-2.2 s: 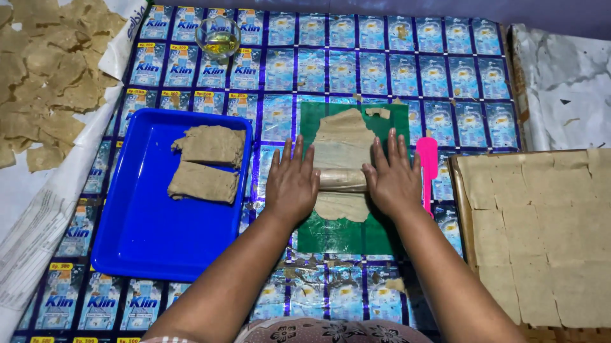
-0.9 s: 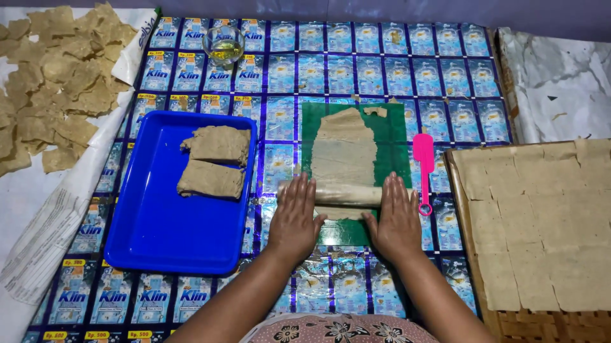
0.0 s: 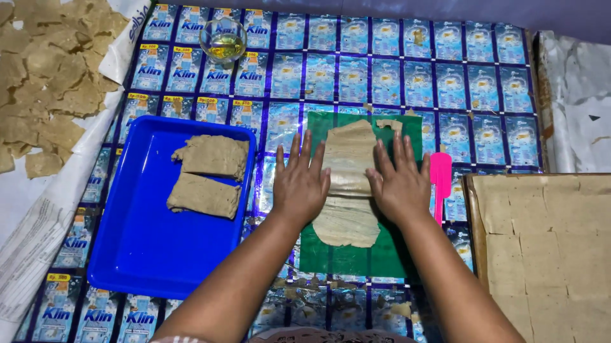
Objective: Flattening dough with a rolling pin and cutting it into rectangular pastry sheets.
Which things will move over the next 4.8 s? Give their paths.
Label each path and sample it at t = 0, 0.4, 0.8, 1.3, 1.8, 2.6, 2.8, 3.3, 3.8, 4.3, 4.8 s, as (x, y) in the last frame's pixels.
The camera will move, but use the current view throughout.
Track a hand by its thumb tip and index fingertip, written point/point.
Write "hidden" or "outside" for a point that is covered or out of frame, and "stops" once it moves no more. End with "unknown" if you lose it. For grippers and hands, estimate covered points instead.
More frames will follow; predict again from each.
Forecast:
wooden rolling pin: (350, 184) (351, 214) (352, 199) (350, 188) (349, 186) (345, 193) (353, 178) (346, 181) (275, 159) stops
pink plastic spatula: (440, 186) (440, 186) (440, 186) (440, 186) (440, 186) (440, 186) (440, 186) (443, 178) (446, 173) (420, 158) (385, 157)
left hand: (328, 170)/(322, 143) (321, 236)/(319, 204) (328, 213)/(321, 182) (332, 191)/(321, 158) (329, 203)/(326, 172) (323, 165)/(310, 140) (325, 130)/(306, 112) (319, 214)/(307, 189) (288, 210)/(269, 181) (290, 211)/(274, 187) (290, 211)/(274, 188)
right hand: (368, 171)/(378, 143) (370, 242)/(388, 206) (369, 215)/(387, 182) (370, 190)/(387, 159) (368, 206)/(371, 166) (366, 164)/(374, 141) (383, 119)/(396, 101) (433, 198)/(448, 177) (436, 174)/(434, 173) (415, 163)/(413, 163) (375, 162)/(378, 161)

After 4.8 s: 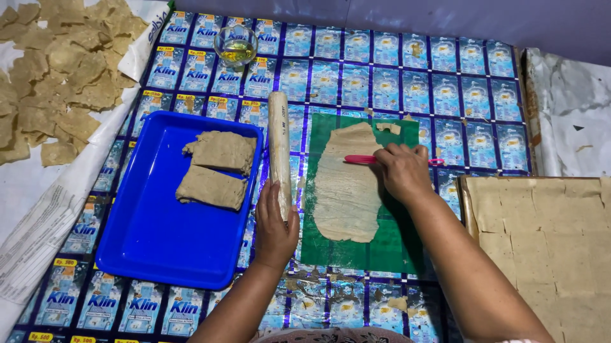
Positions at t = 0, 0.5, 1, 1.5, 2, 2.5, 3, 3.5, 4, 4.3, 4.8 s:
pink plastic spatula: (387, 160) (384, 164) (432, 221) (407, 218) (366, 212) (407, 236) (328, 247) (336, 263) (433, 170) (412, 148) (391, 128)
large dough offcut: hidden hidden hidden hidden hidden hidden hidden hidden (353, 146) (356, 145) (363, 102)
small dough offcut: hidden hidden hidden hidden hidden (344, 229) (327, 229) (315, 242) stops
left hand: (293, 209)/(280, 186) (292, 210)/(279, 187) (292, 210)/(278, 188) (292, 210)/(278, 187) (291, 211)/(277, 187) (291, 210)/(278, 187) (295, 212)/(277, 189) (314, 221)/(297, 192) (304, 213)/(296, 193) stops
right hand: (376, 165)/(379, 164) (375, 170)/(375, 166) (422, 223)/(419, 222) (398, 220)/(398, 221) (354, 214)/(356, 217) (404, 239)/(408, 252) (345, 275)/(338, 239) (345, 270)/(337, 258) (433, 173)/(424, 161) (398, 153)/(390, 146) (397, 128)/(396, 133)

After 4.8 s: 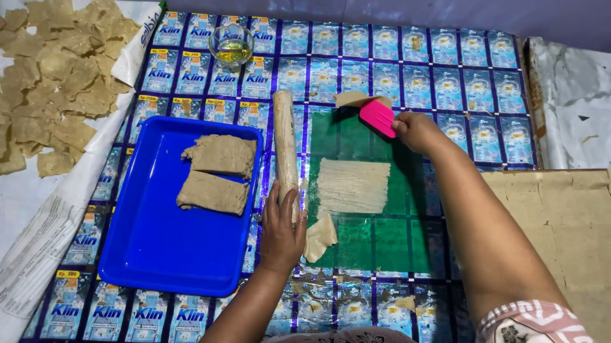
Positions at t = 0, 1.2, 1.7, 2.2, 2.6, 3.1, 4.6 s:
pink plastic spatula: (390, 125) (379, 213) (379, 198) (381, 215) (353, 228) (349, 223) (403, 224)
large dough offcut: (361, 100) (369, 111) stops
right hand: (395, 125)/(394, 130) (374, 223)/(382, 224) (375, 203)/(383, 205) (376, 227)/(384, 229) (348, 241)/(357, 239) (344, 235)/(352, 233) (408, 241)/(393, 218)

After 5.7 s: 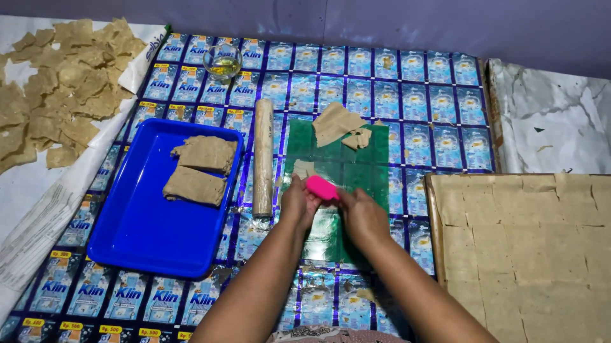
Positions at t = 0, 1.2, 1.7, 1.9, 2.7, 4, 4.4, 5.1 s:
pink plastic spatula: (332, 193) (377, 210) (377, 210) (377, 210) (377, 210) (377, 210) (368, 216) (343, 178)
thin rolled dough sheet: (315, 195) (429, 257) outside outside outside hidden hidden hidden
small dough offcut: (294, 225) (294, 225) (294, 225) (294, 225) (294, 225) (294, 225) (294, 225) (304, 204)
narrow dough strip: (303, 171) (303, 171) (303, 171) (303, 171) (303, 171) (303, 171) (303, 171) (324, 160)
left hand: (292, 175)/(311, 175) (397, 208)/(409, 227) (431, 256)/(433, 235) (428, 254)/(431, 233) (428, 251)/(430, 232) (335, 240)/(328, 219) (323, 247)/(318, 230) (312, 214)/(318, 206)
right hand: (343, 208)/(338, 195) (467, 258)/(446, 253) outside outside outside (375, 241)/(396, 222) (378, 242)/(379, 217) (349, 187)/(344, 181)

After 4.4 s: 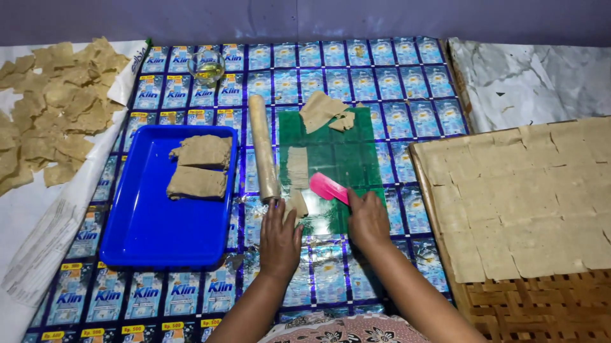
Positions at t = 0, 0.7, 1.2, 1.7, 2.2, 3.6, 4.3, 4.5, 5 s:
wooden rolling pin: (264, 149) (264, 149) (264, 149) (264, 149) (264, 149) (264, 149) (264, 149) (245, 159) (268, 166)
pink plastic spatula: (340, 193) (312, 162) (355, 145) (356, 140) (339, 128) (366, 153) stops
large dough offcut: (321, 111) (321, 111) (321, 111) (310, 118) (309, 117) (309, 147) (309, 143) (304, 147) (304, 147)
small dough offcut: (298, 203) (278, 187) (306, 148) (301, 150) (301, 150) hidden hidden hidden hidden
narrow dough strip: (298, 167) (289, 142) (309, 107) (309, 107) (309, 107) hidden hidden hidden hidden
left hand: (302, 226)/(295, 211) (285, 194)/(290, 186) (302, 150)/(309, 141) (290, 129)/(288, 117) (297, 116)/(294, 101) (304, 150)/(300, 129) (300, 152)/(302, 132) (270, 150)/(260, 123) (262, 177)/(261, 149)
right hand: (353, 217)/(351, 193) (319, 169)/(314, 165) (358, 160)/(356, 159) (361, 153)/(358, 152) (346, 138)/(340, 136) (320, 142)/(316, 135) (342, 133)/(343, 131) (375, 135)/(372, 127) (333, 123)/(331, 113)

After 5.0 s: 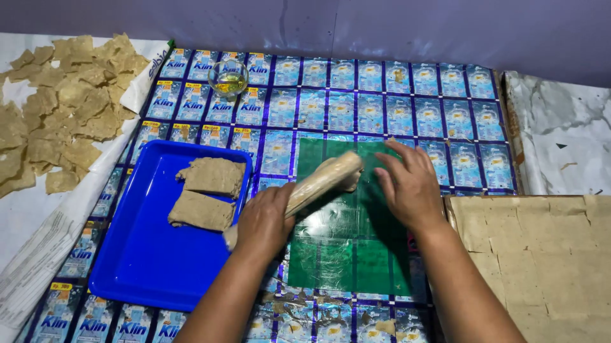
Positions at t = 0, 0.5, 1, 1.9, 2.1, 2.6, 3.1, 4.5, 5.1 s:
wooden rolling pin: (298, 197) (332, 181) (332, 179) (337, 193) (342, 215) (335, 200) (334, 180) (333, 209) (332, 194)
left hand: (290, 217)/(292, 186) (320, 170)/(316, 168) (314, 166)/(310, 145) (315, 179)/(310, 160) (322, 209)/(316, 183) (322, 183)/(317, 164) (316, 154)/(313, 131) (321, 201)/(313, 177) (315, 171)/(308, 152)
right hand: (377, 169)/(376, 156) (362, 160)/(369, 171) (365, 165)/(366, 149) (363, 179)/(369, 161) (367, 211)/(380, 185) (365, 186)/(381, 169) (357, 153)/(367, 133) (355, 207)/(371, 183) (352, 173)/(363, 155)

